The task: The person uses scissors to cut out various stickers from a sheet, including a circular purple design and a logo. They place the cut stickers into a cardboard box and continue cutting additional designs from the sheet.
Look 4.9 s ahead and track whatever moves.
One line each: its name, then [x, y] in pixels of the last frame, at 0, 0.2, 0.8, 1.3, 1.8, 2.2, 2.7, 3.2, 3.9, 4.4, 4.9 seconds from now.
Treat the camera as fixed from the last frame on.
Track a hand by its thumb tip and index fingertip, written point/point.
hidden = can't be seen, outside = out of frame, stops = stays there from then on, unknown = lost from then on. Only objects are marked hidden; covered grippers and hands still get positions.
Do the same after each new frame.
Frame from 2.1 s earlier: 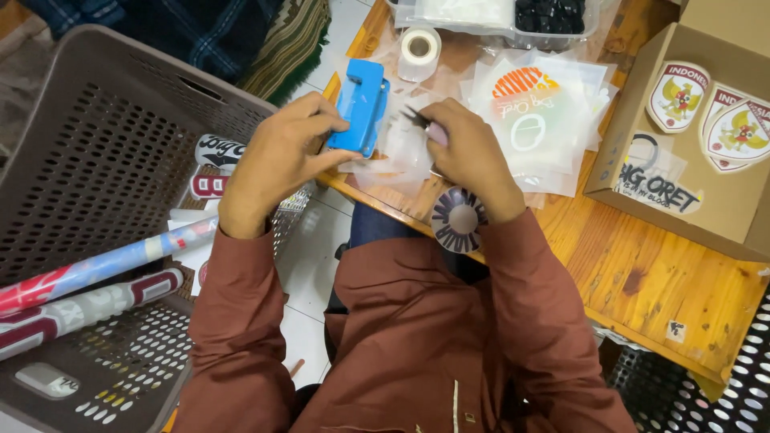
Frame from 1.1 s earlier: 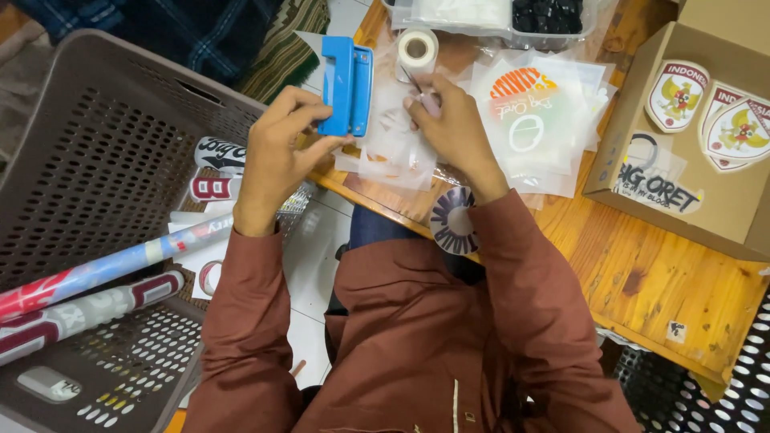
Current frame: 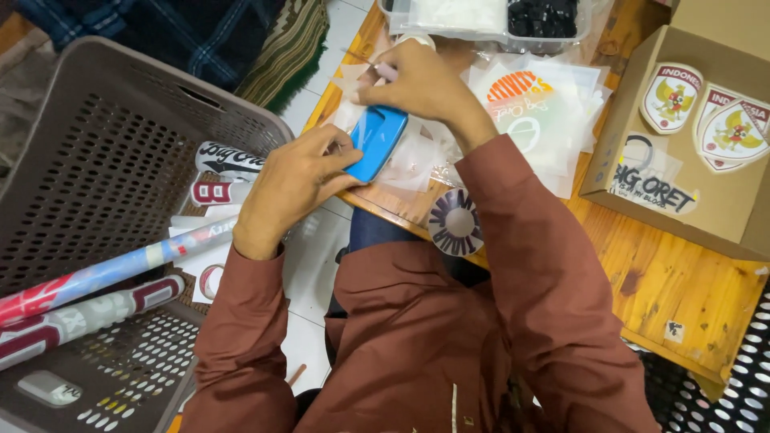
blue hole punch: [375, 142] [369, 134] [306, 89] [401, 132] stops
pink-handled thread snips: [379, 67] [413, 21] [408, 96] [531, 90] [618, 93] [626, 91] [712, 82] [759, 85] outside outside outside
round purple-lettered sticker: [458, 223] [458, 223] [458, 223] [458, 223] [458, 223] [468, 224] [604, 91] [680, 58] outside [722, 209] [722, 209]
clear plastic film scrap: [354, 87] [371, 38] hidden hidden hidden hidden hidden hidden hidden hidden hidden
left hand: [360, 179]/[353, 163] [357, 175]/[351, 158] [318, 147]/[301, 118] [402, 174]/[389, 153] [475, 235]/[450, 174] [458, 214]/[464, 207] [597, 81]/[588, 61] [641, 47]/[635, 46] [668, 167]/[673, 147] [628, 200]/[633, 195] [628, 198]/[629, 194]
right hand: [356, 100]/[406, 94] [380, 34]/[383, 31] [394, 114]/[393, 98] [505, 96]/[501, 101] [588, 90]/[582, 92] [596, 90]/[592, 92] [692, 71]/[648, 91] [709, 75]/[711, 79] outside [752, 176]/outside [737, 153]/[752, 160]

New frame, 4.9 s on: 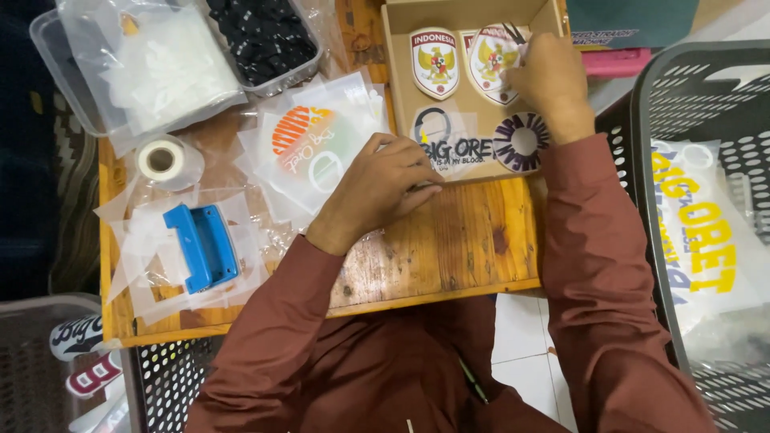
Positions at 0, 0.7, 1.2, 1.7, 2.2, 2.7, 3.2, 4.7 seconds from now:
pink-handled thread snips: [520, 45] [478, 56] [465, 39] [519, 20] [610, 57] [583, 70] stops
small Indonesia shield patch: [492, 60] [437, 68] [422, 63] [422, 63] [422, 63] [422, 54] [426, 54] [422, 67]
left hand: [438, 188]/[436, 185] [436, 189]/[436, 186] [437, 191]/[433, 188] [434, 193]/[430, 190] [453, 146]/[439, 119] [433, 105]/[441, 83] [429, 99]/[456, 96] [506, 161]/[517, 158]
right hand: [514, 80]/[525, 84] [464, 73]/[467, 69] [461, 48]/[467, 63] [501, 28]/[497, 36] [592, 53]/[595, 68] [560, 74]/[570, 80] stops

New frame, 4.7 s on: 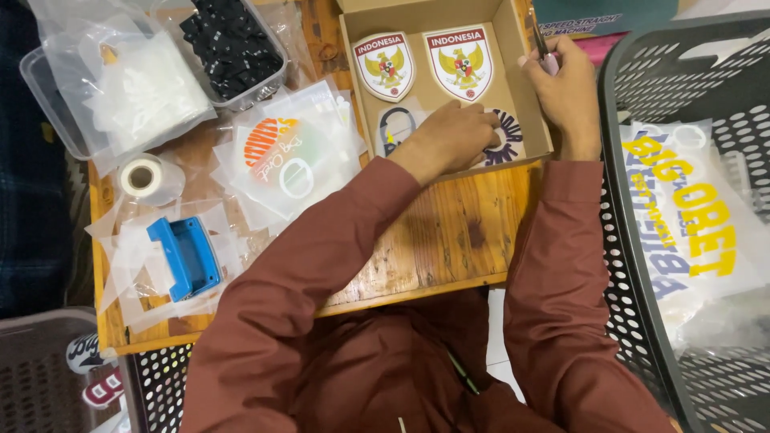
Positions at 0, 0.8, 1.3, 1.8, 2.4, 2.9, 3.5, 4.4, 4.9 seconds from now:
pink-handled thread snips: [545, 55] [550, 58] [548, 59] [433, 62] [437, 41] [422, 57] [555, 44] [429, 93] [430, 99]
round purple-lettered sticker: [500, 136] [428, 152] stops
translucent sheet with white Big Oret logo: [295, 172] [295, 172] [295, 163] [303, 91] [346, 70] [320, 67] [300, 60] [307, 67] [305, 67]
open cardboard box: [448, 88] [452, 86] [451, 89] [432, 92] [432, 92] [432, 92] [453, 89] [442, 90] [442, 90]
left hand: [480, 153]/[492, 150] [292, 138]/[301, 117] [303, 189]/[282, 121] [303, 78]/[285, 35] [333, 103]/[322, 72] [322, 97]/[310, 67] [308, 87]/[295, 63] [312, 92]/[303, 71] [311, 91]/[302, 76]
right hand: [524, 59]/[533, 62] [528, 60]/[535, 59] [528, 62]/[534, 63] [395, 66]/[401, 83] [388, 59]/[422, 50] [381, 83]/[410, 67] [513, 64]/[544, 57] [433, 148]/[431, 110] [431, 145]/[427, 115]

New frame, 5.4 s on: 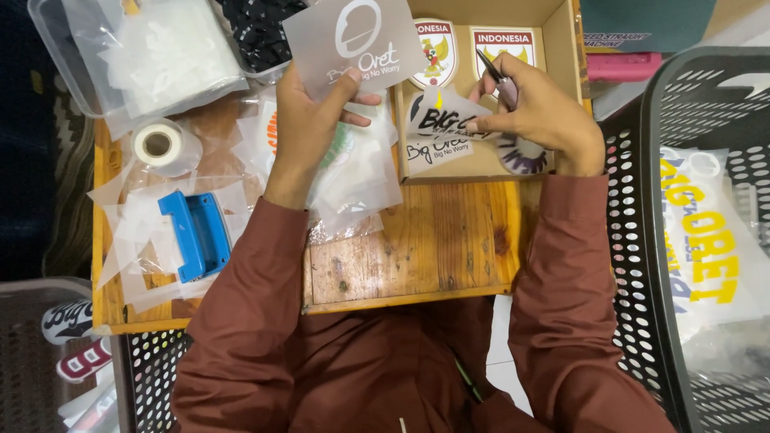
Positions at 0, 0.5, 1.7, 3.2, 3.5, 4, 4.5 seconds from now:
pink-handled thread snips: [499, 82] [564, 55] [533, 86] [468, 13] [460, 19] [457, 20] [542, 2]
translucent sheet with white Big Oret logo: [355, 45] [347, 40] [347, 40] [347, 43] [371, 54] [366, 50] [359, 45]
black BIG ORET text sticker: [450, 121] [501, 72] [491, 121] [455, 153] stops
small Indonesia shield patch: [434, 53] [434, 53] [434, 53] [424, 49] [428, 33] [423, 34] [490, 43]
right hand: [469, 129]/[497, 95] [516, 90]/[562, 60] [522, 140]/[535, 108] [419, 40]/[464, 20] [418, 38]/[457, 30] [420, 19]/[442, 40] [496, 30]/[519, 9]

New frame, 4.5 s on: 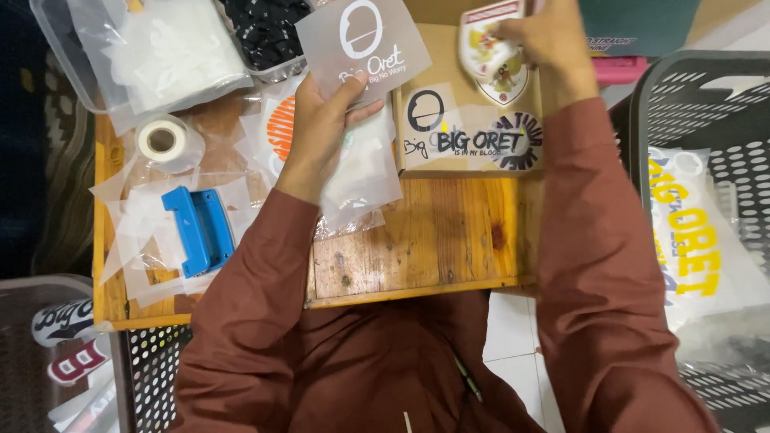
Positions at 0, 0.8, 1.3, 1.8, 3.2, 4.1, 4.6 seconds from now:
pink-handled thread snips: [537, 6] [531, 17] [511, 24] [523, 30] [498, 33] [473, 25] [494, 25]
translucent sheet with white Big Oret logo: [363, 45] [371, 50] [382, 58] stops
small Indonesia shield patch: [491, 43] [493, 67] [481, 67] [465, 65] [456, 67] [453, 55] [454, 57]
large Indonesia shield patch: [505, 79] [505, 79] [505, 79] [508, 53] [478, 50] [459, 37] [458, 43]
left hand: [363, 73]/[354, 49] [368, 76]/[359, 53] [378, 85]/[369, 62] stops
right hand: [492, 32]/[514, 12] [503, 56]/[536, 33] [487, 58]/[516, 38] [493, 45]/[524, 42] [472, 49]/[495, 47] [443, 79]/[477, 45] [443, 65]/[485, 39]

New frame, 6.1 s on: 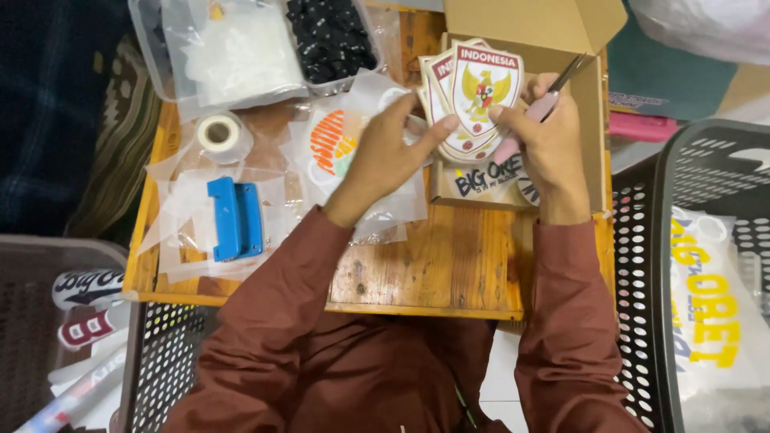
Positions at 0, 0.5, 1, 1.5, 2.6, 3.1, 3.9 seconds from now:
pink-handled thread snips: [544, 106] [531, 115] [527, 117] [539, 115] [539, 120] [535, 120] [516, 119]
small Indonesia shield patch: [485, 91] [464, 115] [463, 131] [477, 129] [482, 147] [480, 142] [468, 137]
large Indonesia shield patch: [455, 102] [443, 115] [436, 134] [448, 131] [450, 143] [443, 139] [437, 140]
left hand: [455, 121]/[444, 100] [446, 128]/[440, 88] [453, 145]/[434, 93] [446, 124]/[442, 77] [446, 121]/[440, 81] [434, 109]/[442, 100] [421, 110]/[437, 97]
right hand: [494, 110]/[533, 102] [481, 114]/[519, 113] [478, 118]/[514, 117] [492, 115]/[529, 117] [487, 134]/[530, 124] [488, 136]/[502, 107] [477, 128]/[493, 117]

